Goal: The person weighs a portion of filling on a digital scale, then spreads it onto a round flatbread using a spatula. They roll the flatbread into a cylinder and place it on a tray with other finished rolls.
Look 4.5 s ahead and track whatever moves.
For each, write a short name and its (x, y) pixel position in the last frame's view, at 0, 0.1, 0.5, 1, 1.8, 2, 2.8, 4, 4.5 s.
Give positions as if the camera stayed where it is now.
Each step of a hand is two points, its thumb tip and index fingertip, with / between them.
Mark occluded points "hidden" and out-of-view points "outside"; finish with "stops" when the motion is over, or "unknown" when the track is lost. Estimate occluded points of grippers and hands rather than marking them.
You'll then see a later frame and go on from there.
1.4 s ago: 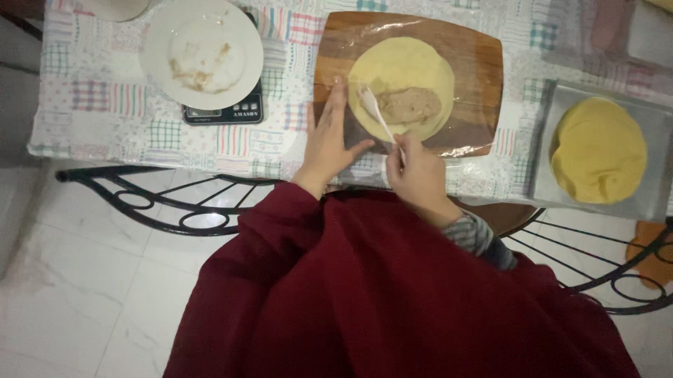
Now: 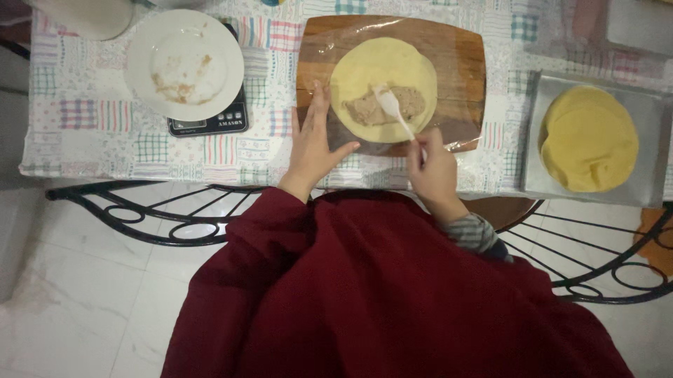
small white spatula: (400, 119) (413, 119) (420, 117) (454, 96) (444, 89) (428, 83) (413, 87) (430, 102) (391, 92)
left hand: (359, 147)/(316, 85) (358, 147)/(317, 85) (357, 147)/(314, 84) (357, 148)/(315, 84) (358, 133)/(324, 59) (374, 132)/(334, 60) (375, 131)/(335, 56) (370, 135)/(331, 57) (368, 135)/(322, 53)
right hand: (412, 142)/(418, 141) (425, 143)/(428, 143) (431, 140)/(435, 139) (473, 114)/(473, 112) (470, 100)/(469, 94) (458, 88)/(457, 84) (447, 88)/(443, 88) (455, 111)/(457, 109) (409, 102)/(414, 100)

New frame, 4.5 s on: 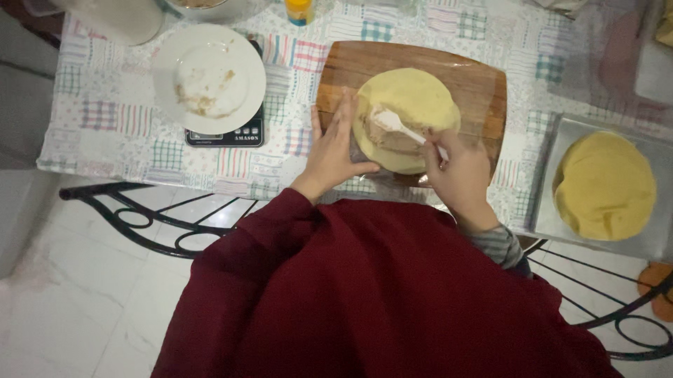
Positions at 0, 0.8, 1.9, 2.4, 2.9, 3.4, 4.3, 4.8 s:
small white spatula: (408, 132) (427, 100) (453, 99) (455, 107) (426, 130) (422, 135) (441, 125) (433, 131)
left hand: (382, 170)/(343, 90) (381, 152)/(353, 96) (366, 137)/(356, 102) (383, 131)/(377, 92) (396, 141)/(388, 96) (391, 137)/(386, 96) (323, 102)/(396, 102) (312, 99)/(389, 107)
right hand: (426, 144)/(431, 142) (453, 111)/(452, 110) (480, 115)/(484, 112) (482, 129)/(482, 128) (455, 149)/(460, 150) (452, 160)/(457, 163) (467, 149)/(473, 150) (471, 154)/(476, 151)

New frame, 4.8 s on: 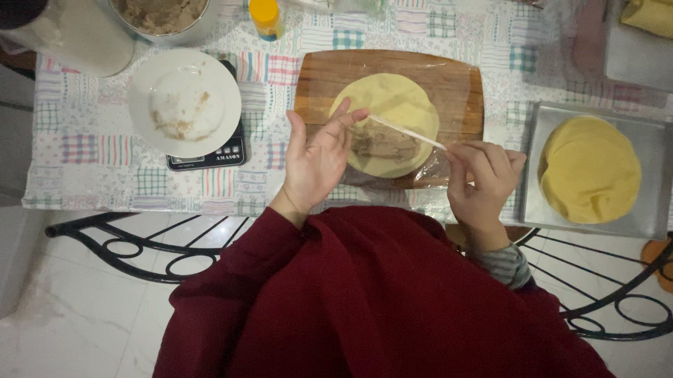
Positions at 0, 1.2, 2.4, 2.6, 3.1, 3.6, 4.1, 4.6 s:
small white spatula: (411, 133) (399, 133) (438, 114) (444, 117) (464, 137) (458, 158) (447, 165) (456, 160)
left hand: (286, 112)/(365, 113) (368, 145)/(360, 94) (357, 129)/(353, 104) (354, 127)/(347, 106) (363, 164)/(331, 111) (363, 173)/(326, 117) stops
right hand: (451, 152)/(454, 150) (429, 156)/(432, 156) (458, 126)/(460, 129) (463, 130)/(466, 134) (489, 147)/(492, 146) (477, 165)/(484, 170) (475, 175)/(475, 176) (476, 169)/(481, 172)

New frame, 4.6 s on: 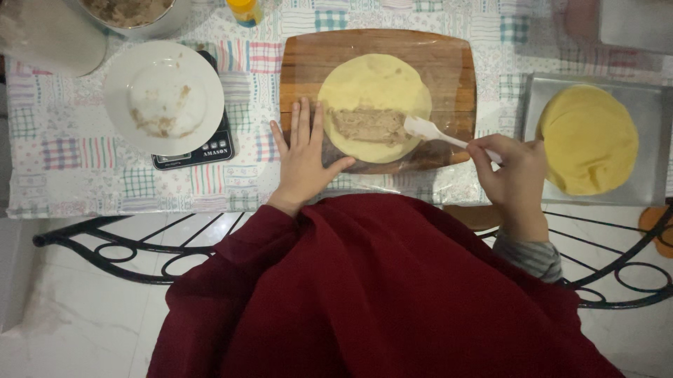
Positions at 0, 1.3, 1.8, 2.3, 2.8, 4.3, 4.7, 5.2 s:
small white spatula: (448, 139) (389, 74) (381, 66) (405, 51) (395, 55) (448, 91) (437, 85) (419, 86)
right hand: (469, 146)/(474, 149) (416, 83)/(411, 76) (415, 68)/(401, 66) (442, 50)/(433, 52) (426, 44)/(417, 52) (471, 100)/(466, 102) (457, 105)/(451, 88) (446, 96)/(443, 84)

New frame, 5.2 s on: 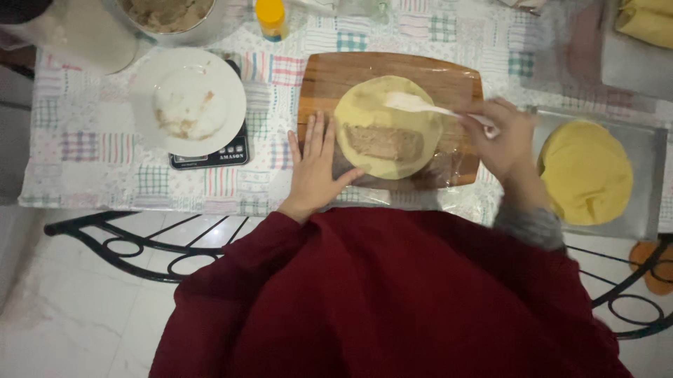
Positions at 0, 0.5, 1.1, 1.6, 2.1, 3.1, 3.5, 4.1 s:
small white spatula: (436, 109) (389, 96) (406, 83) (385, 99) (405, 88) (477, 122) (463, 144) (476, 158)
right hand: (461, 120)/(459, 109) (411, 98)/(406, 92) (426, 90)/(422, 80) (405, 102)/(402, 96) (426, 94)/(422, 85) (501, 132)/(498, 129) (482, 161)/(481, 153) (497, 168)/(496, 160)

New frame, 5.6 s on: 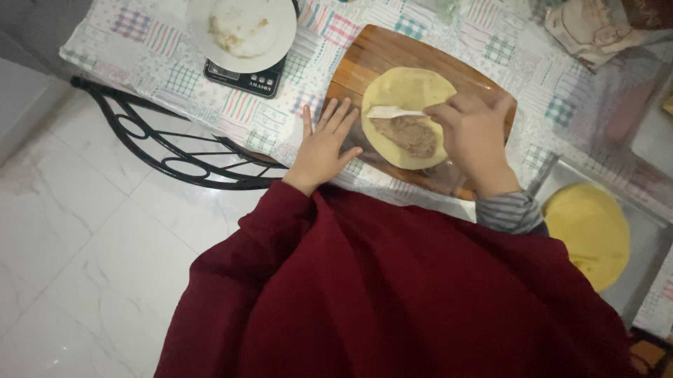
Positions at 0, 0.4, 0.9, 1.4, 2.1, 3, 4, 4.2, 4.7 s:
small white spatula: (409, 112) (408, 109) (401, 120) (407, 124) (418, 134) (441, 140) (391, 158) (375, 149) (384, 152)
left hand: (360, 153)/(354, 110) (360, 153)/(353, 110) (360, 152)/(353, 108) (357, 156)/(351, 112) (355, 157)/(349, 112) (353, 156)/(348, 112) (349, 155)/(345, 110) stops
right hand: (439, 115)/(432, 119) (436, 113)/(427, 112) (423, 133)/(413, 126) (433, 136)/(429, 133) (442, 150)/(441, 143) (466, 156)/(460, 149) (396, 196)/(400, 190) (381, 189)/(386, 174) (393, 184)/(396, 178)

